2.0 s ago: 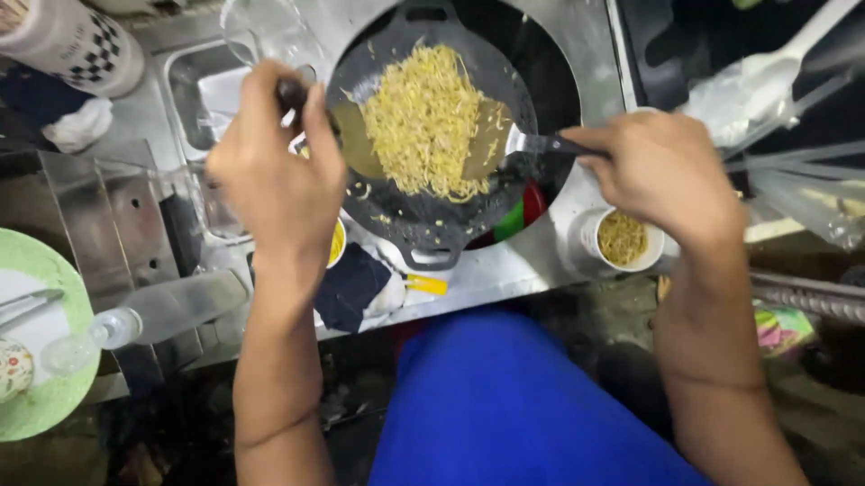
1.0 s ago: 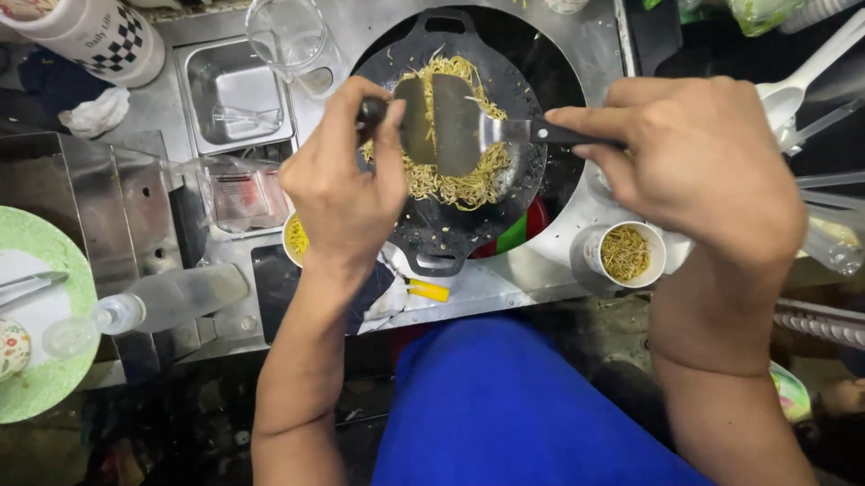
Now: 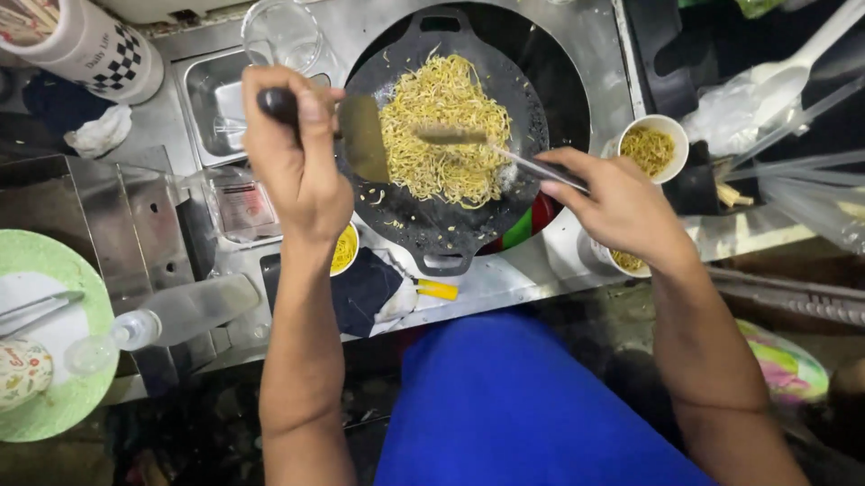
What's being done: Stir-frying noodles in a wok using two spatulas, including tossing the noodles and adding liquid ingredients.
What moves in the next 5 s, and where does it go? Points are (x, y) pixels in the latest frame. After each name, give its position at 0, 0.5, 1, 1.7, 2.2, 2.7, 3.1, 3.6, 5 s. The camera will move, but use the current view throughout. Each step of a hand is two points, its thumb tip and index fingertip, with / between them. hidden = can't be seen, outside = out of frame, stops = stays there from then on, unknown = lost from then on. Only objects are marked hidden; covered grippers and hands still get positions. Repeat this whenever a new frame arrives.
rounded metal spatula with dark handle: (354, 132) (352, 148) (365, 158) (379, 191) (400, 159) (429, 196) (432, 210) (432, 219) (432, 219)
square-edged metal spatula with black handle: (487, 143) (457, 127) (456, 133) (473, 147) (488, 168) (514, 131) (514, 134) (514, 138) (573, 143)
translucent squeeze bottle: (189, 309) (189, 309) (189, 309) (189, 309) (189, 309) (189, 309) (189, 309) (189, 309) (381, 83)
pile of stir-fried noodles with bean sprouts: (443, 131) (438, 147) (445, 149) (443, 129) (437, 126) (431, 122) (441, 124) stops
left hand: (313, 98)/(322, 102) (365, 213)/(361, 207) (386, 255)/(381, 231) (326, 312)/(346, 280) (354, 243)/(383, 232) (492, 306)/(495, 297) (483, 302)/(485, 293) (256, 324)/(194, 352) (437, 112)/(411, 88)
right hand: (543, 186)/(537, 160) (505, 184)/(491, 158) (499, 194)/(485, 165) (543, 186)/(518, 167) (566, 209)/(539, 196) (544, 197)/(546, 159) (544, 205)/(549, 159) (540, 224)/(550, 175) (594, 208)/(616, 161)

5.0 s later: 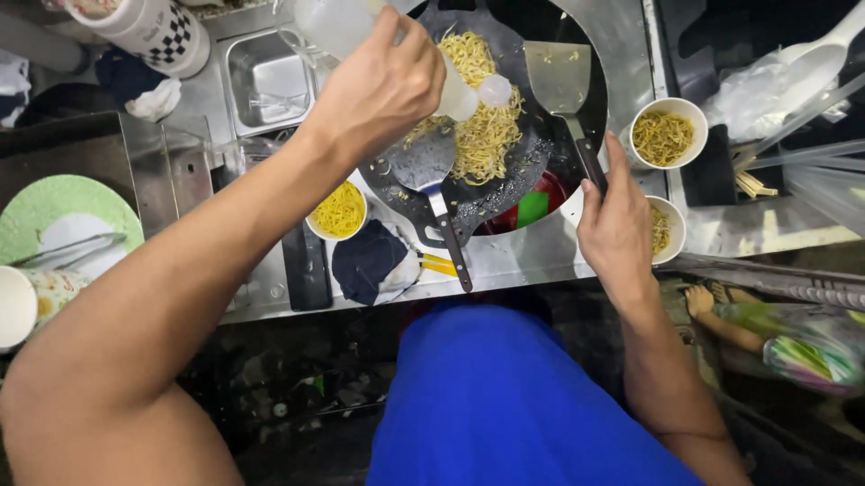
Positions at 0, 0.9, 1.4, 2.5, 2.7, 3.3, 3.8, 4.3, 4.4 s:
rounded metal spatula with dark handle: (432, 192) (432, 192) (432, 192) (432, 192) (432, 192) (431, 189) (420, 164) (335, 108) (343, 106)
square-edged metal spatula with black handle: (569, 113) (556, 110) (545, 112) (524, 127) (521, 125) (531, 113) (531, 100) (563, 137) (563, 123)
translucent squeeze bottle: (372, 40) (310, 40) (211, 124) (195, 253) stops
pile of stir-fried noodles with bean sprouts: (473, 115) (473, 115) (473, 115) (473, 115) (473, 115) (473, 115) (444, 99) (445, 106) (449, 104)
left hand: (433, 76)/(409, 52) (376, 46)/(344, 82) (241, 168)/(190, 154) (243, 264)/(225, 272) (236, 285)/(228, 284) (453, 279)/(477, 261) (462, 257)/(469, 262) (291, 62)/(303, 72) (299, 52)/(309, 62)
right hand: (588, 181)/(612, 133) (580, 177)/(604, 126) (581, 182)/(598, 132) (563, 184)/(559, 142) (561, 187)/(555, 148) (585, 135)/(584, 139) (634, 81)/(625, 113) (693, 88)/(656, 140) (682, 80)/(649, 124)

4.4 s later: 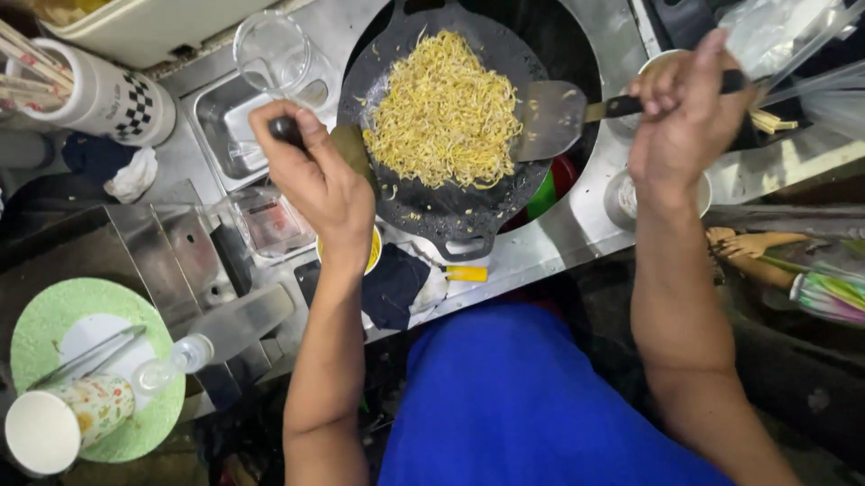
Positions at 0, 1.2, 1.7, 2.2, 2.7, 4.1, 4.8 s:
rounded metal spatula with dark handle: (346, 149) (409, 106) (369, 78) (384, 114) (350, 107) (339, 30) (398, 65)
square-edged metal spatula with black handle: (581, 113) (489, 107) (476, 111) (492, 111) (539, 147) (456, 112) (497, 127)
pile of stir-fried noodles with bean sprouts: (443, 112) (445, 119) (442, 110) (437, 112) (437, 112) (438, 113) (467, 119)
left hand: (301, 115)/(311, 120) (365, 53)/(375, 64) (374, 70)/(380, 79) (352, 93)/(359, 103) (297, 58)/(308, 70) (351, 18)/(369, 42) (404, 53)/(412, 75)
right hand: (709, 45)/(675, 96) (521, 2)/(528, 59) (509, 17)/(505, 80) (553, 20)/(542, 87) (662, 107)/(643, 150) (470, 31)/(484, 81) (551, 57)/(545, 102)

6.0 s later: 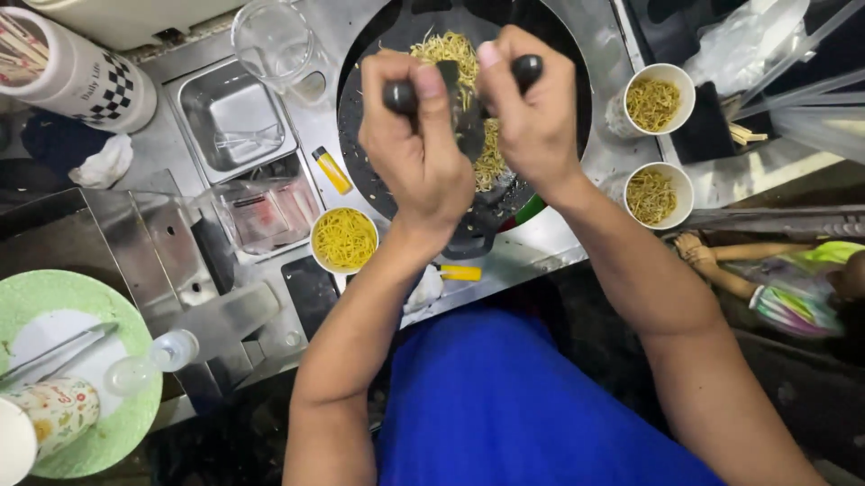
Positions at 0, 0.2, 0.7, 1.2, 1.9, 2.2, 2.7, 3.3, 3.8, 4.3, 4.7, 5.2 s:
rounded metal spatula with dark handle: (412, 94) (379, 70) (357, 100) (377, 86) (380, 17) (388, 8) (471, 29) (402, 40) (388, 27) (393, 36) (411, 110) (406, 120)
square-edged metal spatula with black handle: (484, 111) (475, 111) (512, 83) (497, 63) (497, 112) (560, 123) (516, 149) (494, 72) (486, 91) (503, 103) (511, 109) (529, 115)
pile of stir-fried noodles with bean sprouts: (459, 94) (454, 104) (434, 116) (444, 109) (463, 109) (462, 107) (469, 127) (447, 110) (454, 107) (455, 119) (465, 117) (466, 120)
left hand: (420, 71)/(429, 88) (396, 50)/(405, 70) (298, 58)/(315, 72) (332, 42)/(348, 56) outside/(405, 7) outside/(402, 19) (497, 11)/(475, 45) outside (417, 15)/(417, 49) (421, 30)/(421, 62) (383, 69)/(389, 99) (371, 80)/(381, 105)
right hand: (490, 47)/(500, 99) (492, 42)/(493, 96) (573, 2)/outside outside (546, 67)/(540, 82) (682, 100)/(662, 132) (583, 155)/(565, 178) outside/(515, 36) (519, 22)/(529, 68) (542, 40)/(546, 86) (542, 38)/(539, 84) (587, 40)/(581, 80)

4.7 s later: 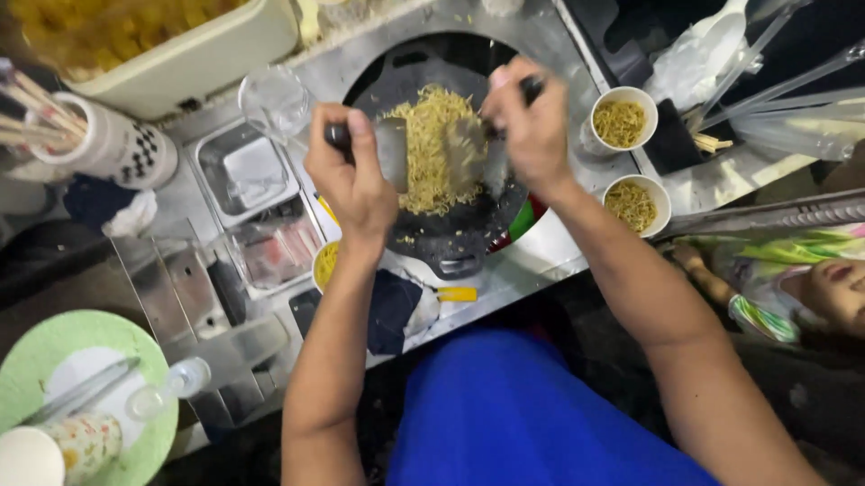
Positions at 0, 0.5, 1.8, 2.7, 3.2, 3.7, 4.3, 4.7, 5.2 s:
rounded metal spatula with dark handle: (383, 149) (380, 157) (376, 154) (347, 161) (341, 168) (346, 195) (344, 195) (345, 188) (351, 173)
square-edged metal spatula with black handle: (476, 142) (494, 146) (470, 131) (442, 179) (441, 182) (440, 182) (455, 146) (449, 144) (427, 160)
pile of stir-fried noodles with bean sprouts: (432, 151) (436, 154) (450, 156) (440, 144) (438, 149) (442, 156) (434, 170) (428, 167) (439, 150)
left hand: (355, 117)/(365, 141) (346, 127)/(359, 147) (344, 140)/(368, 158) (315, 170)/(333, 204) (317, 185)/(335, 222) (316, 208)/(337, 240) (306, 218)/(329, 243) (306, 213)/(329, 235) (321, 206)/(344, 233)
right hand: (494, 81)/(497, 118) (534, 79)/(535, 112) (539, 79)/(540, 118) (495, 205)/(475, 189) (501, 213)/(474, 195) (499, 216)/(471, 195) (505, 183)/(487, 164) (497, 176)/(477, 155) (486, 199)/(463, 180)

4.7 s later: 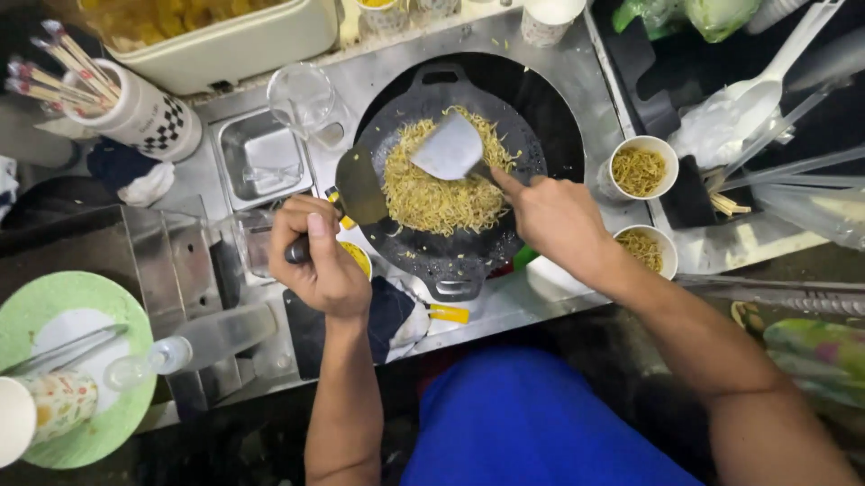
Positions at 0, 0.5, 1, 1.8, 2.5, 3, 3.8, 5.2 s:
rounded metal spatula with dark handle: (355, 193) (363, 180) (362, 184) (364, 206) (410, 163) (396, 141) (397, 117) (423, 145)
square-edged metal spatula with black handle: (469, 159) (446, 172) (472, 187) (539, 169) (476, 150) (500, 161) (494, 166) (493, 157)
pile of stir-fried noodles with bean sprouts: (443, 182) (457, 167) (456, 159) (443, 168) (448, 171) (455, 159) (453, 166) (465, 164)
left hand: (313, 213)/(332, 237) (329, 209)/(347, 238) (319, 214)/(339, 237) (319, 185)/(331, 211) (387, 115)/(388, 150) (413, 121)/(404, 156) (430, 101)/(421, 133) (441, 128)/(430, 160)
right hand: (512, 199)/(496, 174) (499, 219)/(478, 197) (524, 226)/(502, 203) (597, 178)/(580, 159) (541, 153)/(545, 168) (555, 182)/(556, 183) (534, 174)/(539, 174) (541, 148)/(541, 162)

